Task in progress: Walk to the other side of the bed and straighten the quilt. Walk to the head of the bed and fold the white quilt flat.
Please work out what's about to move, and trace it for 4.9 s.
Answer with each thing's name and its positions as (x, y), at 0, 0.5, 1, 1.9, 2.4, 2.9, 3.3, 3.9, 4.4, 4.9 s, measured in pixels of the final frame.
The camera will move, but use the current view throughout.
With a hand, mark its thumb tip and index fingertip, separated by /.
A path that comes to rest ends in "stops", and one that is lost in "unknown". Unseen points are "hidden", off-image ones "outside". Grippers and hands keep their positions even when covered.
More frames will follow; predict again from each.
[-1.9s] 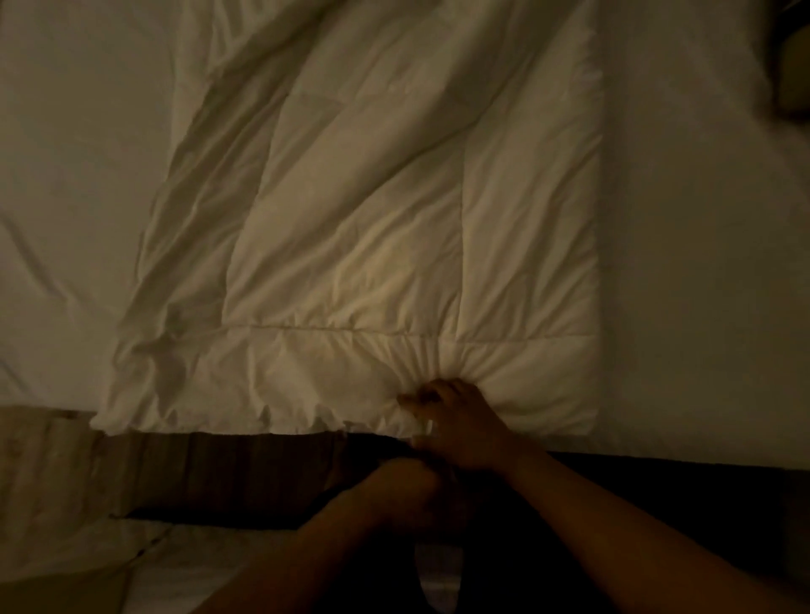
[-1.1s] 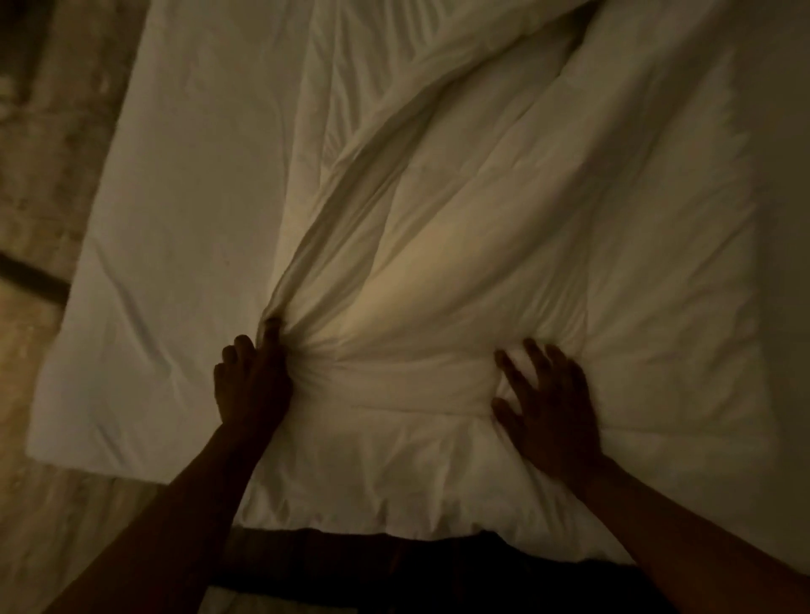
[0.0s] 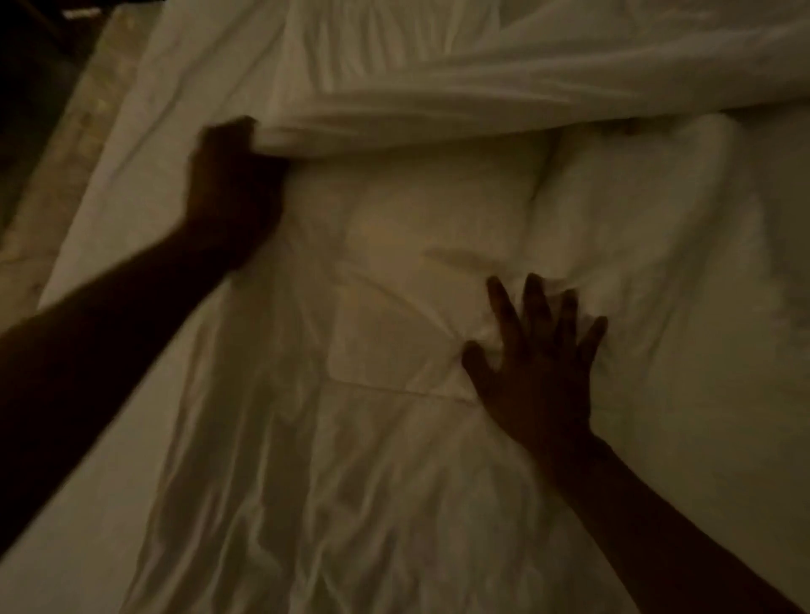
white quilt: (468, 215) (468, 234) (465, 340) (461, 569) outside outside stops
left hand: (283, 153)/(264, 170) (278, 290)/(234, 257) (323, 608)/(269, 520) outside outside unknown
right hand: (472, 344)/(508, 281) (451, 354)/(489, 298) (467, 592)/(511, 489) outside outside outside outside outside outside outside

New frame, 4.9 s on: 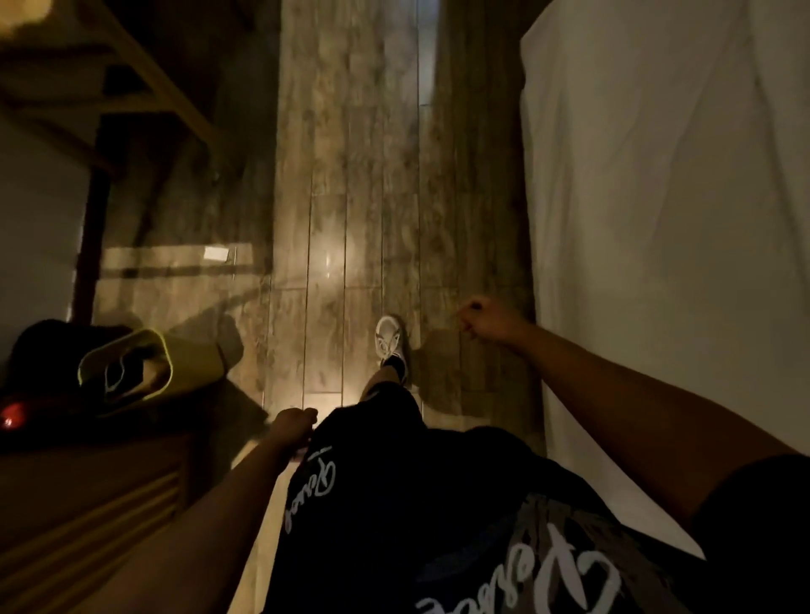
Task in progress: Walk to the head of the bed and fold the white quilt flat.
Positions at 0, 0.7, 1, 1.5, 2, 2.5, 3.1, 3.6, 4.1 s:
left hand: (315, 416)/(317, 429) (358, 83)/(358, 98) (361, 3)/(364, 16) outside outside outside outside outside outside
right hand: (458, 312)/(457, 319) (501, 148)/(499, 152) outside outside outside outside outside outside outside

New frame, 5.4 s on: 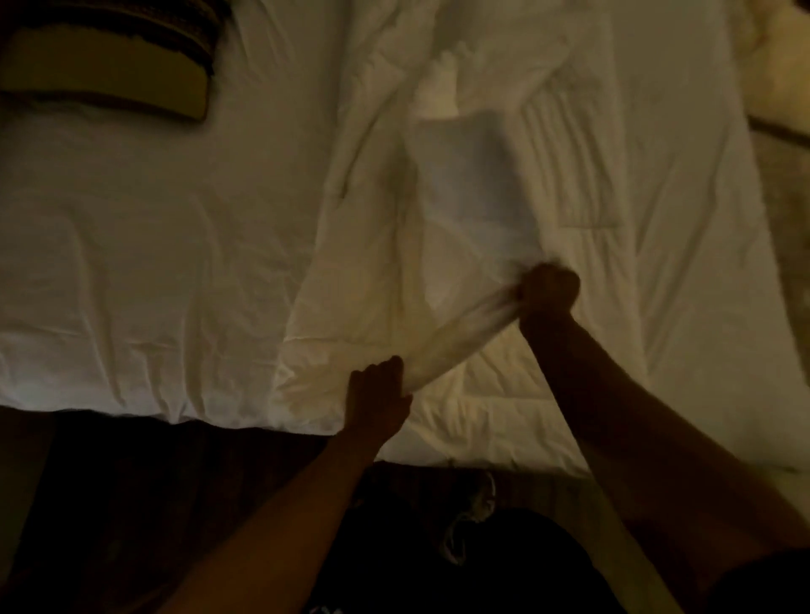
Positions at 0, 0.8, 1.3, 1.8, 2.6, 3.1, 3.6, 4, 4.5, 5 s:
white quilt: (462, 215) (479, 256) (472, 277) (470, 306) (462, 333) (465, 330) (495, 288) (495, 265) (501, 334) (496, 429)
left hand: (409, 399)/(398, 370) (389, 458)/(390, 458) (313, 432)/(298, 445) (390, 469)/(392, 465) (463, 439)/(476, 433) (398, 427)/(398, 413) (407, 452)/(404, 421) (380, 522)/(380, 485) outside outside

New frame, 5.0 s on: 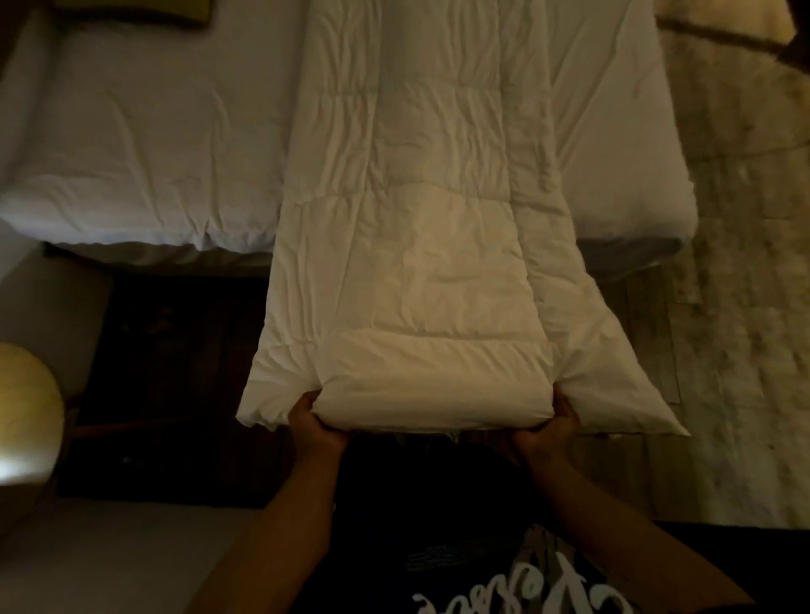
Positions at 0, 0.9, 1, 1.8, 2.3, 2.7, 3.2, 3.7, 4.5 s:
white quilt: (430, 190) (392, 200) (396, 185) (431, 56) (412, 18) (421, 22) (427, 85) (433, 122) (421, 122)
left hand: (321, 396)/(330, 378) (259, 378)/(271, 368) (261, 352)/(270, 346) (303, 87)/(277, 106) outside (379, 17)/(365, 16) (430, 106)/(417, 83) (425, 126)/(415, 104) (409, 167)/(396, 142)
right hand: (551, 384)/(536, 368) (515, 368)/(511, 363) (515, 346)/(511, 351) (526, 94)/(534, 124) outside (476, 34)/(488, 31) (473, 99)/(484, 77) (468, 119)/(478, 101) (458, 170)/(466, 149)

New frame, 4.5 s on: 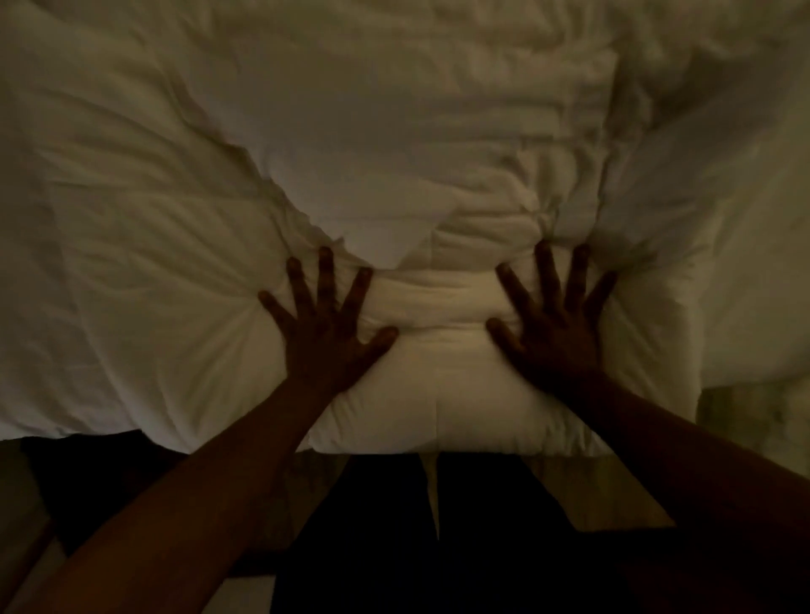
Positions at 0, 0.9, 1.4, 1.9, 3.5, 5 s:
white quilt: (405, 203) (400, 218) (398, 244) (399, 232) outside outside
left hand: (393, 328)/(358, 265) (331, 422)/(318, 420) (237, 419)/(267, 399) (199, 469)/(231, 441) outside outside
right hand: (492, 322)/(507, 267) (501, 416)/(504, 426) (542, 419)/(522, 410) (545, 459)/(549, 431) outside outside

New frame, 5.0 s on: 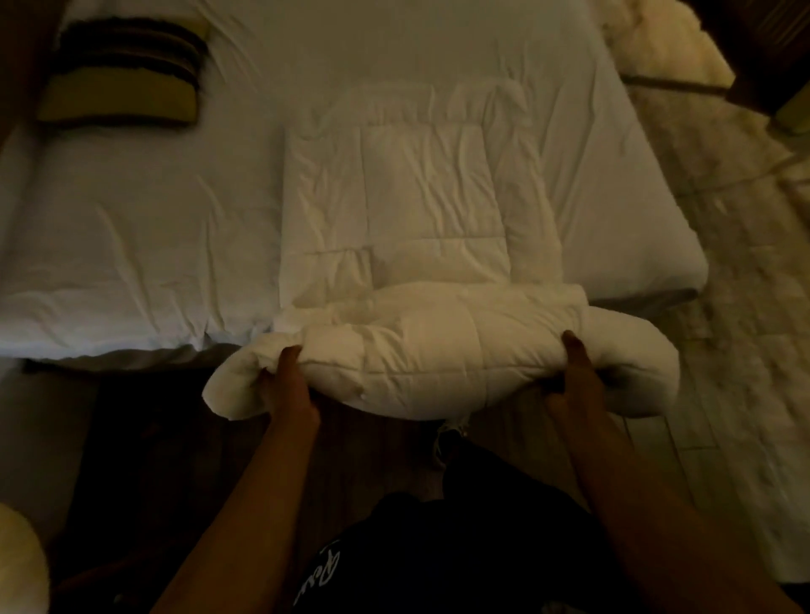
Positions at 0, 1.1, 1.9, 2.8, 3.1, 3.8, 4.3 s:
white quilt: (430, 279) (412, 117) (419, 121) (421, 153) (415, 160) (413, 164) (415, 174)
left hand: (294, 331)/(281, 336) (291, 41)/(273, 65) (408, 76)/(387, 57) (407, 139)/(393, 120) (405, 122)/(390, 105) (421, 201)/(409, 178) (415, 212)/(408, 192)
right hand: (571, 321)/(573, 334) (502, 30)/(514, 45) (456, 79)/(463, 62) (458, 133)/(463, 115) (458, 121)/(465, 108) (461, 197)/(466, 176) (454, 205)/(461, 186)

